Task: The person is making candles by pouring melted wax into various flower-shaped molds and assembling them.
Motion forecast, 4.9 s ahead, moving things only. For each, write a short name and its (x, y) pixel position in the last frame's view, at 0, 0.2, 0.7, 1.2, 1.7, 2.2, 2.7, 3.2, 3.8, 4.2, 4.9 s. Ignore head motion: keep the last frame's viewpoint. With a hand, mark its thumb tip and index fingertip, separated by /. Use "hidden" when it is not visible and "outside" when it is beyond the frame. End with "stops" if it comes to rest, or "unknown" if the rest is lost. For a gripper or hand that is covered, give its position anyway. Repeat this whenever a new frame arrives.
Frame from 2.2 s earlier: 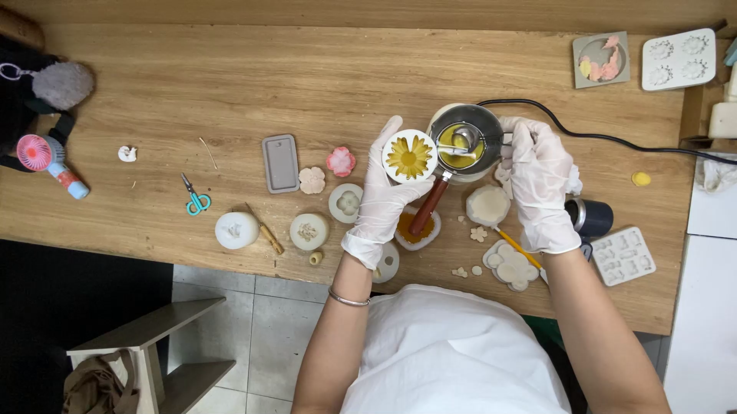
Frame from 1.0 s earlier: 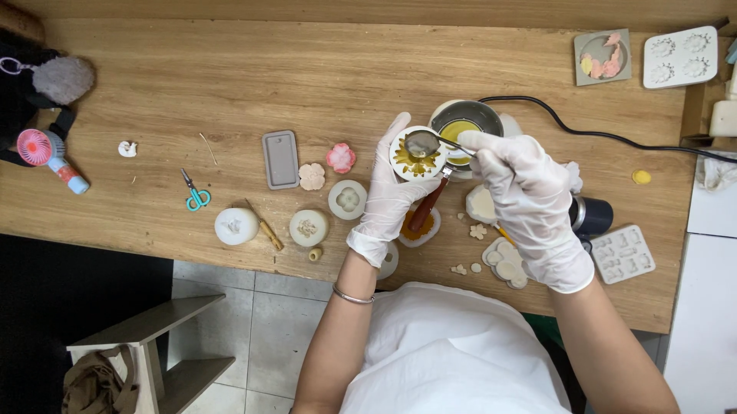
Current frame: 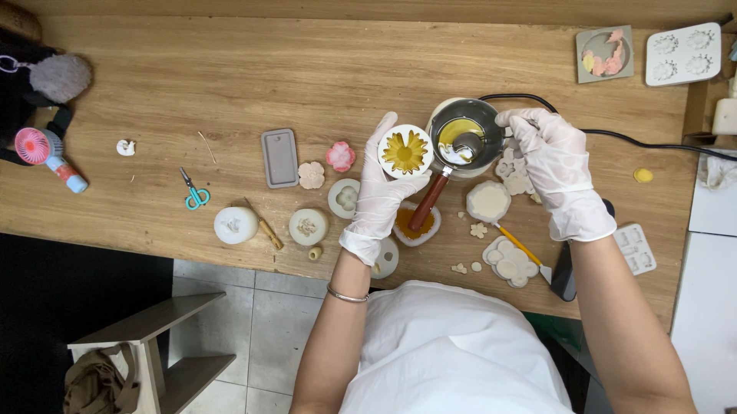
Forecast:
round white silicone sunflower mold: (404, 152) (406, 152) (410, 151) (417, 154) (420, 153) (413, 151) (411, 151) (415, 152) (422, 154) (424, 155) (413, 150)
metal spoon with wire handle: (474, 144) (469, 150) (476, 134) (443, 142) (432, 138) (480, 123) (471, 147) (478, 134) (447, 142) (435, 144) (479, 126)
left hand: (428, 178)/(394, 118) (429, 178)/(395, 118) (434, 178)/(399, 117) (444, 181)/(409, 117) (446, 181)/(411, 116) (437, 177)/(404, 117) (436, 178)/(401, 117) (440, 179)/(404, 117) (449, 181)/(414, 117) (447, 182)/(413, 118) (438, 176)/(404, 116)
right hand: (512, 123)/(502, 123) (512, 121)/(502, 129) (549, 97)/(530, 107) (501, 112)/(486, 116) (469, 157)/(456, 140) (535, 101)/(522, 102) (513, 119)/(502, 126) (552, 97)/(531, 112) (511, 113)/(493, 118) (474, 158)/(464, 140) (519, 113)/(512, 108)

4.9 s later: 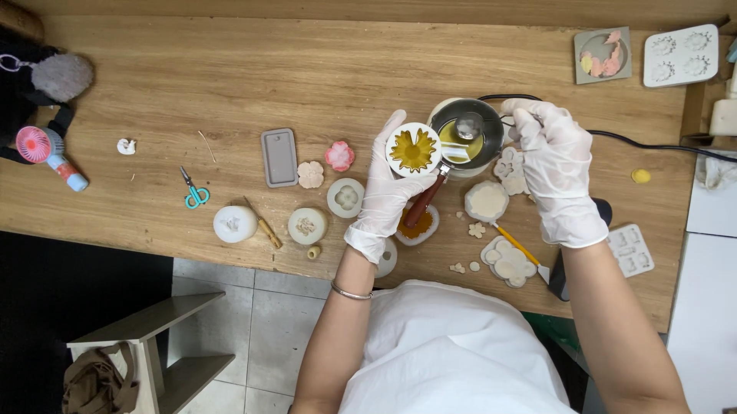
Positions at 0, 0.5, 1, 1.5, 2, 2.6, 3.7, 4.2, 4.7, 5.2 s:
metal spoon with wire handle: (478, 125) (465, 147) (473, 132) (441, 146) (431, 150) (482, 123) (473, 127) (437, 143) (427, 138) (477, 109)
right hand: (518, 113)/(511, 108) (509, 119)/(498, 128) (549, 99)/(529, 111) (495, 128)/(482, 127) (464, 190)/(446, 167) (522, 110)/(516, 105) (554, 96)/(533, 107) (489, 128)/(475, 125) (468, 166)/(454, 148) (541, 100)/(527, 95)

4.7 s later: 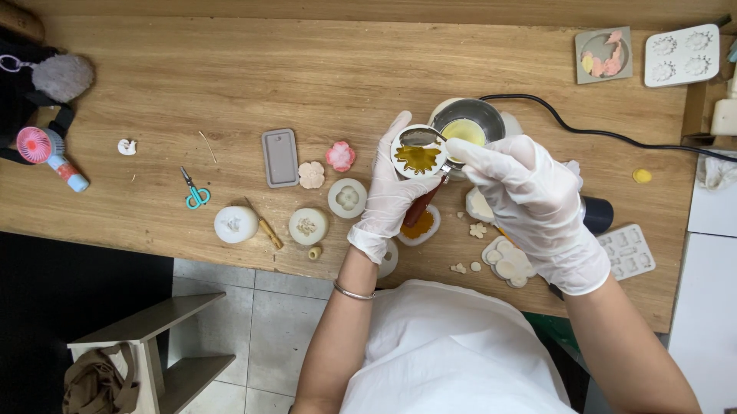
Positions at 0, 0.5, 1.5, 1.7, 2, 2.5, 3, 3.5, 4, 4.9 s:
round white silicone sunflower mold: (418, 153) (416, 151) (414, 149) (417, 149) (422, 150) (424, 153) (422, 157) (422, 153) (422, 157) (438, 202)
metal spoon with wire handle: (430, 136) (480, 107) (471, 140) (474, 123) (449, 133) (434, 140) (443, 126) (479, 126) (465, 138) (468, 142)
left hand: (441, 181)/(408, 116) (439, 178)/(406, 116) (437, 176)/(404, 115) (442, 177)/(407, 115) (447, 179)/(412, 114) (448, 181)/(415, 116) (448, 181)/(413, 118) (447, 182)/(412, 117) (446, 189)/(413, 121) (455, 236)/(434, 160)
right hand: (471, 164)/(457, 145) (544, 98)/(530, 93) (533, 112)/(518, 121) (557, 92)/(534, 102) (521, 105)/(504, 110) (468, 157)/(465, 142) (506, 144)/(503, 129) (529, 112)/(519, 116) (502, 139)/(512, 124) (450, 248)/(483, 150)

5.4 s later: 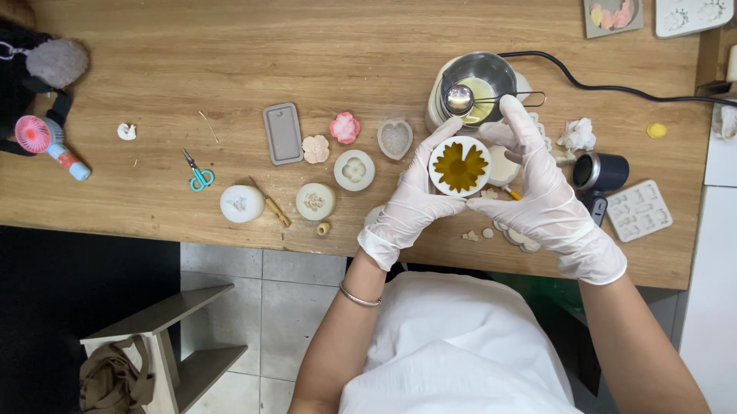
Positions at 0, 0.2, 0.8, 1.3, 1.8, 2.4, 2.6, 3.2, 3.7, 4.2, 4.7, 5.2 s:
round white silicone sunflower mold: (459, 167) (461, 167) (472, 172) (481, 177) (490, 183) (501, 197) (502, 198) (503, 202) (502, 198) (498, 195) stops
left hand: (471, 208)/(457, 123) (469, 210)/(460, 124) (467, 213)/(474, 129) (468, 221)/(485, 133) (475, 228)/(493, 140) (490, 244)/(503, 153) (489, 242)/(504, 155) (491, 240)/(494, 164) (490, 230)/(482, 168) (487, 230)/(480, 168) (478, 229)/(477, 171) (476, 230)/(476, 174)
right hand: (469, 209)/(505, 101) (470, 209)/(508, 105) (468, 213)/(517, 110) (473, 216)/(522, 119) (479, 219)/(529, 131) (491, 227)/(537, 149) (493, 228)/(539, 154) (495, 230)/(535, 161) (496, 226)/(535, 161) (495, 222)/(525, 164) (488, 225)/(520, 167) (490, 227)/(521, 169)

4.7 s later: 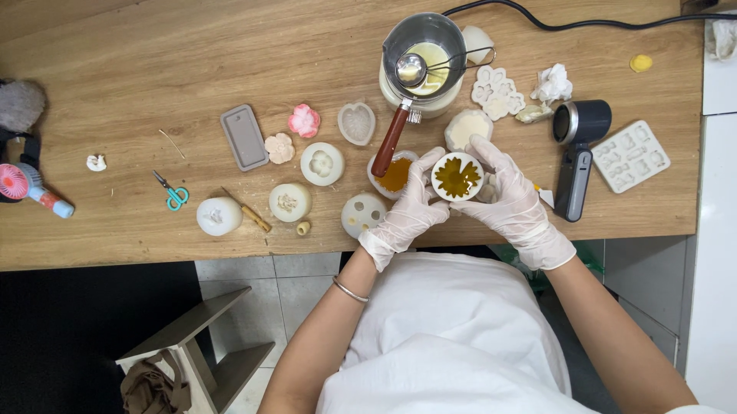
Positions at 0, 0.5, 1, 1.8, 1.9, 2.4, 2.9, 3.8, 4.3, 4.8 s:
left hand: (448, 211)/(440, 151) (449, 213)/(442, 154) (455, 213)/(445, 152) (455, 212)/(442, 156) (454, 213)/(442, 158) (452, 203)/(434, 161) (453, 197)/(432, 162) stops
right hand: (453, 206)/(477, 141) (456, 208)/(478, 143) (459, 206)/(481, 143) (461, 207)/(476, 146) (459, 208)/(474, 147) (458, 205)/(468, 150) (456, 206)/(462, 150) (458, 204)/(460, 153) (459, 207)/(461, 154) (456, 206)/(455, 155)

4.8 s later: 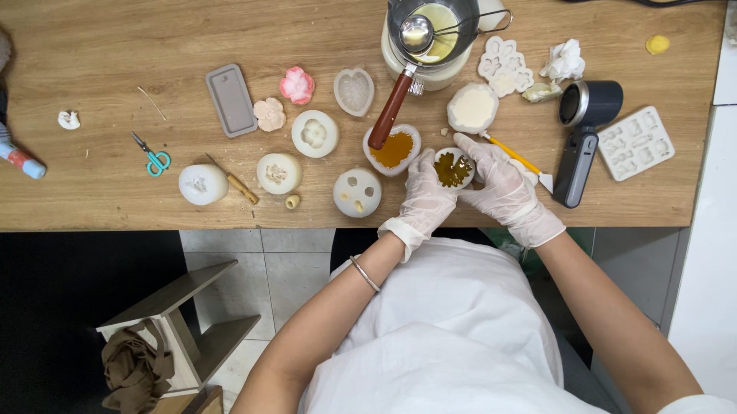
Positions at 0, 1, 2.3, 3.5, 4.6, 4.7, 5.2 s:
left hand: (458, 183)/(429, 147) (450, 184)/(423, 151) (457, 198)/(419, 152) (370, 215)/(377, 199) (338, 201)/(347, 181) (333, 201)/(344, 181) (334, 192)/(342, 173)
right hand: (456, 192)/(458, 138) (453, 193)/(444, 141) (455, 196)/(442, 139) (467, 203)/(453, 190) (453, 204)/(476, 186) (456, 203)/(474, 189) (510, 167)/(521, 166)

